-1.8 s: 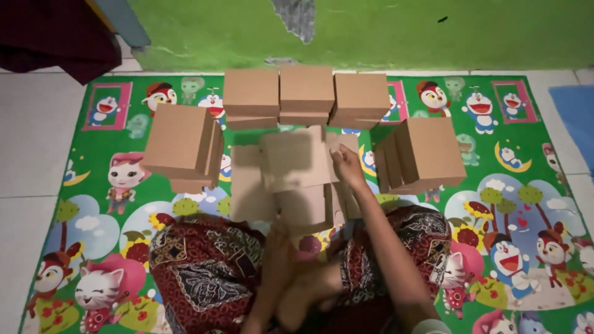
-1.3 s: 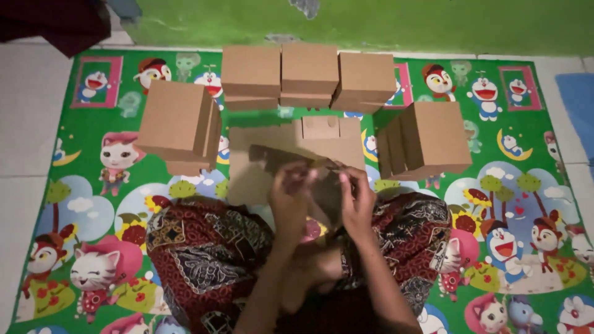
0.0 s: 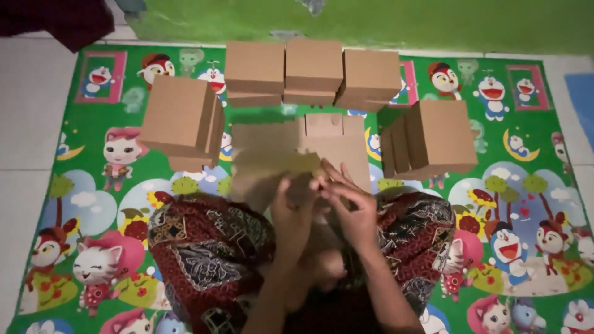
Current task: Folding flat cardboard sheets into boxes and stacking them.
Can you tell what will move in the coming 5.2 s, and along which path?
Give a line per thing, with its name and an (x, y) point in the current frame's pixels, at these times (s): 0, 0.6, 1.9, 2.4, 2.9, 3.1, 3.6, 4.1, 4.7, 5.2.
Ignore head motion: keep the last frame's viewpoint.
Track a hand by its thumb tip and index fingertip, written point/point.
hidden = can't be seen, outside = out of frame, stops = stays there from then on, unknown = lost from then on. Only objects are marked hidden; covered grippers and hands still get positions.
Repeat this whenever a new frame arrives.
small brown cardboard box with hinged lid: (288, 178) (306, 162) (318, 163) (313, 178) (305, 174) (310, 165) (311, 166) stops
left hand: (320, 180)/(310, 185) (319, 157)/(311, 153) (291, 214)/(294, 204) (273, 214)/(272, 199) (270, 212)/(265, 210) (285, 215)/(279, 213) (292, 217)/(291, 218) (287, 216)/(289, 215) (291, 221)/(293, 217) (294, 225)/(295, 220)
right hand: (321, 192)/(320, 189) (323, 178)/(336, 145) (273, 153)/(272, 150) (278, 209)/(272, 205) (285, 240)/(290, 237) (293, 228)/(302, 224) (300, 214)/(302, 208) (302, 220)/(300, 212) (295, 220)/(298, 215) (302, 221)/(306, 218)

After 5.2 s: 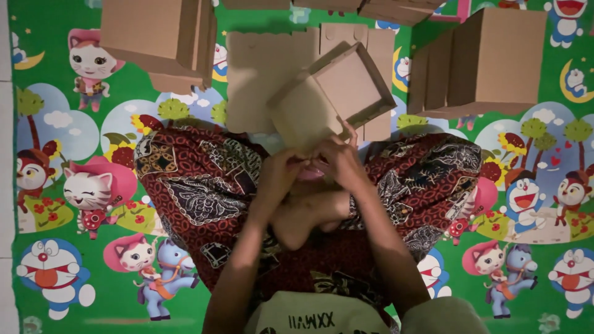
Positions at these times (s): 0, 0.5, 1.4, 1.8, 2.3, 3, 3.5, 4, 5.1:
small brown cardboard box with hinged lid: (330, 100) (331, 99) (333, 98) (332, 99) (330, 100) (342, 108) (353, 109) (340, 104) (301, 80)
left hand: (304, 165)/(305, 159) (305, 170)/(305, 163) (303, 148)/(308, 145) (298, 150)/(305, 149) (288, 151)/(294, 147) (298, 142)/(301, 144) (304, 141)/(304, 145) (286, 112)/(281, 113) (280, 40)/(271, 31)
right hand: (313, 160)/(318, 156) (315, 160)/(313, 160) (310, 146)/(313, 145) (304, 150)/(310, 148) (317, 150)/(315, 145) (313, 147)/(314, 146) (323, 147)/(324, 157) (292, 113)/(293, 116) (347, 53)/(330, 35)

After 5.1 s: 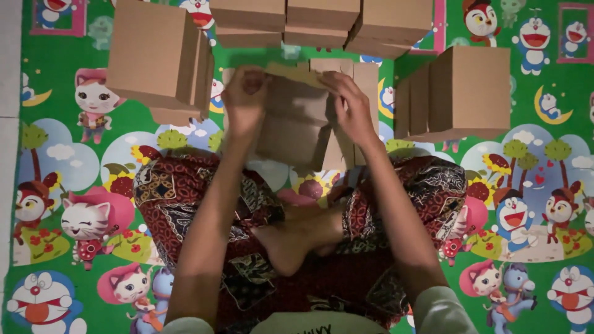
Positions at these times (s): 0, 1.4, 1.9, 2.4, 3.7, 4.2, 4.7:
small brown cardboard box with hinged lid: (293, 116) (293, 124) (301, 126) (300, 131) (306, 142) (313, 132) (311, 138)
left hand: (274, 81)/(265, 74) (271, 108)/(273, 79) (274, 113)/(262, 106) (278, 128)/(279, 121) (273, 145)/(269, 143) (285, 148)/(283, 147) (280, 149)/(279, 143)
right hand: (334, 92)/(318, 78) (283, 102)/(286, 96) (282, 118)/(289, 111) (285, 128)/(288, 124) (278, 144)/(280, 137) (276, 152)/(291, 160) (294, 157)/(286, 145)

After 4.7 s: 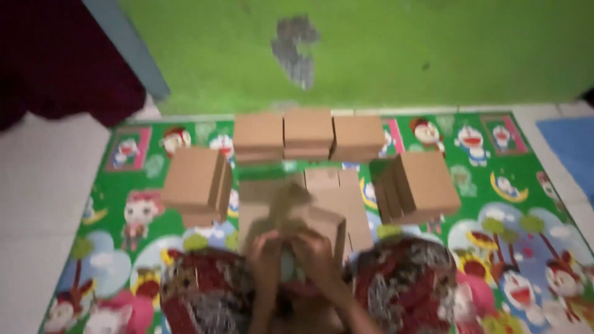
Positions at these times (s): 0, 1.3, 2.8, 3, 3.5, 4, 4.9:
small brown cardboard box with hinged lid: (304, 223) (312, 202) (315, 217) (316, 218) (308, 214) (303, 202) (300, 205)
left hand: (280, 237)/(279, 231) (287, 233)/(285, 233) (283, 236)/(285, 224) (286, 236)/(287, 228) (286, 227)/(283, 214) (282, 213)/(264, 197) (264, 207)/(270, 195)
right hand: (291, 239)/(284, 230) (302, 231)/(298, 225) (299, 238)/(293, 235) (293, 249)/(292, 242) (302, 240)/(295, 228) (280, 242)/(280, 210) (337, 199)/(330, 179)

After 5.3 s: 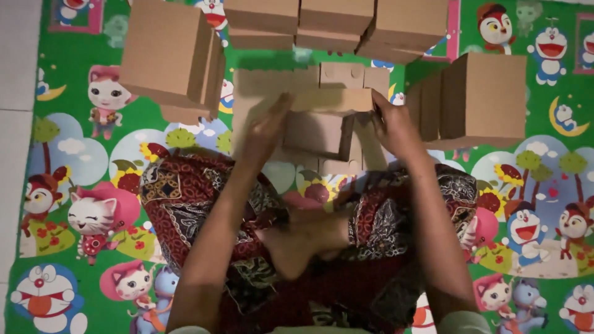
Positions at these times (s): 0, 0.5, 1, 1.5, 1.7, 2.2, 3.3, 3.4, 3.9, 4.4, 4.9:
small brown cardboard box with hinged lid: (323, 121) (319, 121) (322, 135) (316, 134) (316, 132) (319, 127) (315, 127) (314, 127) (315, 124) (314, 126) (302, 16)
left hand: (285, 111)/(292, 99) (281, 116)/(288, 104) (294, 176)/(293, 150) (279, 163)/(268, 143) (282, 157)/(276, 137) (285, 158)/(276, 139) (281, 148)/(263, 143) (274, 147)/(259, 141) (287, 142)/(281, 139) (286, 139)/(279, 135) (250, 151)/(255, 146)
right hand: (375, 115)/(366, 93) (373, 127)/(367, 97) (357, 172)/(356, 137) (342, 158)/(350, 134) (343, 158)/(349, 134) (354, 156)/(357, 135) (346, 174)/(336, 146) (345, 172)/(338, 141) (342, 155)/(341, 142) (338, 149)/(348, 134) (337, 52)/(357, 47)

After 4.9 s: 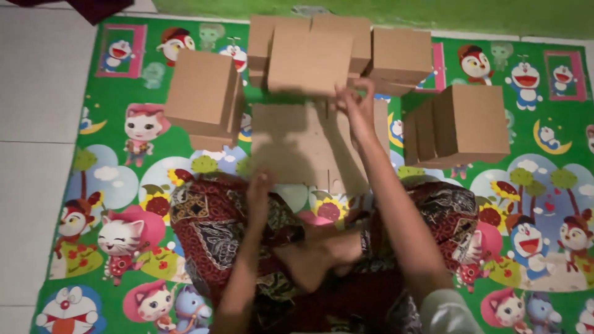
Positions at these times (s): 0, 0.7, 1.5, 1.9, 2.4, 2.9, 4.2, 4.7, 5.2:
small brown cardboard box with hinged lid: (309, 61) (282, 36) (280, 37) (284, 41) (284, 45) (298, 16) stops
left hand: (264, 174)/(267, 171) (294, 198)/(295, 189) (290, 175)/(275, 161) (310, 60)/(314, 41) (312, 64)/(312, 39) (326, 145)/(328, 128) (306, 164)/(296, 152) (306, 161)/(296, 154) (306, 154)/(300, 141)
right hand: (339, 87)/(355, 84) (307, 50)/(315, 50) (316, 187)/(321, 164) (317, 188)/(321, 163) (315, 186)/(321, 163) (318, 188)/(321, 163) (342, 154)/(339, 145) unknown

